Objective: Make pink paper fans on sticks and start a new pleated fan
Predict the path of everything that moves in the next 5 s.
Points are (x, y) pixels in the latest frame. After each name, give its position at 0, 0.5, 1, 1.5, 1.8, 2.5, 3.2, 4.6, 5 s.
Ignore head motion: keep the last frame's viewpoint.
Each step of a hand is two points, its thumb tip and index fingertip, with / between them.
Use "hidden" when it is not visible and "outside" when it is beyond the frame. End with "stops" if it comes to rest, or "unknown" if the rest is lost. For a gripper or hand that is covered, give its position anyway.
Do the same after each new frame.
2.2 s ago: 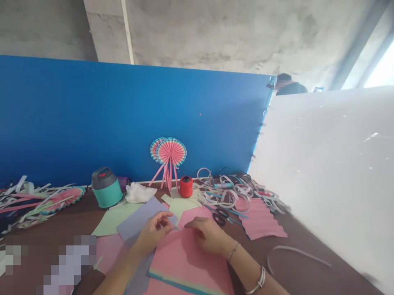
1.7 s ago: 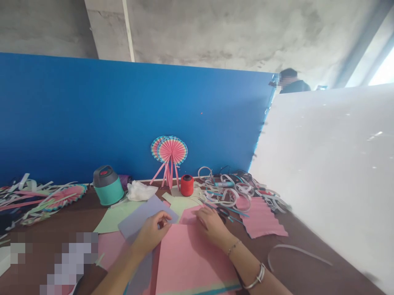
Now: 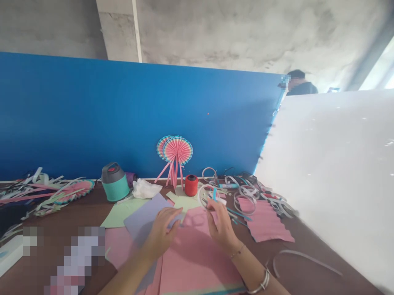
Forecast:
thin white tape roll: (207, 196) (188, 210) (212, 198) (200, 201) (208, 202) (199, 205) (199, 212) (213, 203) (211, 203)
left hand: (177, 220)/(183, 211) (175, 214)/(177, 213) (160, 206)/(161, 199) (167, 212)/(170, 196) (166, 216)/(171, 197) (186, 231)/(191, 211) (172, 211)/(172, 214) (160, 205)/(159, 208) (160, 206)/(159, 209)
right hand: (211, 213)/(206, 201) (196, 228)/(184, 219) (212, 208)/(208, 196) (203, 214)/(199, 203) (208, 209)/(202, 202) (198, 218)/(192, 206) (196, 216)/(201, 222) (212, 208)/(207, 209) (213, 209)/(205, 208)

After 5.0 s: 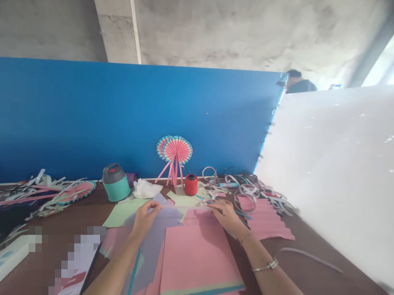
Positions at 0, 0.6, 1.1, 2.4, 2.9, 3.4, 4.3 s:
thin white tape roll: (211, 202) (211, 200) (211, 200) (212, 197) (214, 194) (218, 195) (224, 198)
white tape strip: (183, 206) (183, 206) (184, 206) (177, 210) hidden hidden (192, 219)
left hand: (160, 206)/(160, 209) (161, 206)/(161, 209) (161, 206)/(160, 209) (161, 208)/(163, 210) (162, 209)/(165, 211) (146, 201)/(148, 202) (163, 216)/(168, 217)
right hand: (214, 208)/(205, 207) (215, 206)/(209, 206) (215, 206)/(208, 206) (219, 201)/(212, 197) (219, 199)/(214, 195) unknown

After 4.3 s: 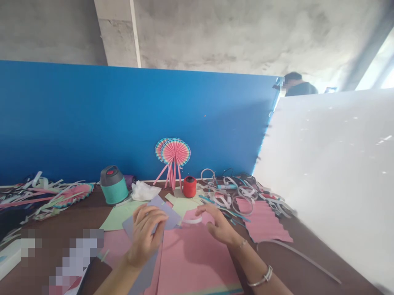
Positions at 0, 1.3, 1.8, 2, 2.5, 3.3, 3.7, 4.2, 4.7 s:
white tape strip: (190, 221) (190, 229) stops
left hand: (161, 218)/(165, 220) (164, 231)/(160, 236) (162, 234)/(159, 239) (161, 234)/(160, 238) stops
right hand: (209, 224)/(199, 217) (217, 227)/(209, 217) stops

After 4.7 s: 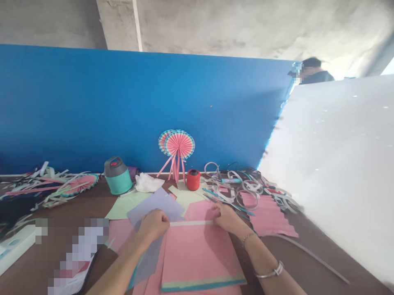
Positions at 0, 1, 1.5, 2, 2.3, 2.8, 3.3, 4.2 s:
pink paper sheet with blue-green border: (201, 255) (201, 255) (201, 255) (201, 255) (201, 255) (199, 256) (200, 254) (194, 238)
white tape strip: (193, 223) (193, 223) (194, 222) (194, 223) (195, 223) (195, 225) (198, 220) (192, 210)
left hand: (163, 225)/(166, 229) (163, 225)/(166, 228) (162, 224)/(166, 228) (164, 224)/(166, 224) (162, 224)/(165, 221) (173, 229)/(174, 223) (180, 220)/(178, 223) (173, 209)/(169, 214)
right hand: (220, 222)/(211, 211) (220, 222)/(211, 211) (222, 222)/(212, 210) (222, 221)/(218, 213) (228, 219)/(219, 215) (220, 220)/(220, 217) (198, 220)/(198, 217) (212, 211)/(215, 216)

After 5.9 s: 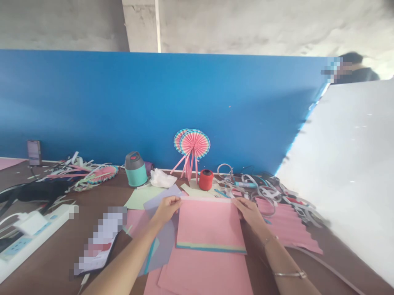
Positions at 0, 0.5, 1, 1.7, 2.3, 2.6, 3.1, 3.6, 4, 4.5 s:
pink paper sheet with blue-green border: (210, 224) (212, 230) (220, 254) (221, 255) (221, 255) (221, 255) (221, 256) (221, 255) (216, 232) (207, 240)
white tape strip: (207, 199) (210, 203) (239, 227) (240, 228) (240, 229) (240, 229) (240, 229) (241, 229) (227, 200) (268, 191)
left hand: (184, 201)/(181, 208) (188, 204)/(185, 208) (200, 214)/(197, 218) (202, 218)/(200, 221) (201, 219)/(200, 221) (201, 219)/(200, 221) (200, 218)/(200, 221) (202, 218)/(201, 223) (188, 207)/(186, 211) (179, 211)/(176, 213)
right hand: (233, 199)/(233, 207) (237, 196)/(235, 199) (209, 215)/(202, 214) (204, 217)/(202, 222) (204, 216)/(203, 223) (204, 217)/(203, 223) (205, 217)/(203, 221) (205, 217)/(204, 223) (240, 199)/(239, 199) (272, 194)/(271, 194)

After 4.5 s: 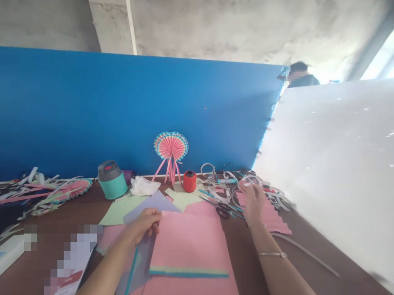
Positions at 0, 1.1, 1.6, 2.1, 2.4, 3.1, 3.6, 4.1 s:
pink paper sheet with blue-green border: (190, 243) (197, 260) stops
blue paper strip: hidden (206, 199) (196, 198) (185, 214) (183, 212) (181, 223) stops
left hand: (163, 218)/(160, 220) (171, 226)/(172, 222) (172, 212)/(173, 207) (175, 215)/(175, 219) (173, 215)/(175, 219) (175, 222)/(174, 226) (175, 222)/(175, 226) (174, 224)/(171, 227)
right hand: (248, 187)/(248, 187) (212, 201)/(206, 198) (207, 205)/(198, 207) (200, 213)/(193, 218) (215, 207)/(205, 196) (192, 219)/(189, 220) (195, 223)/(190, 223) (193, 222)/(195, 229)

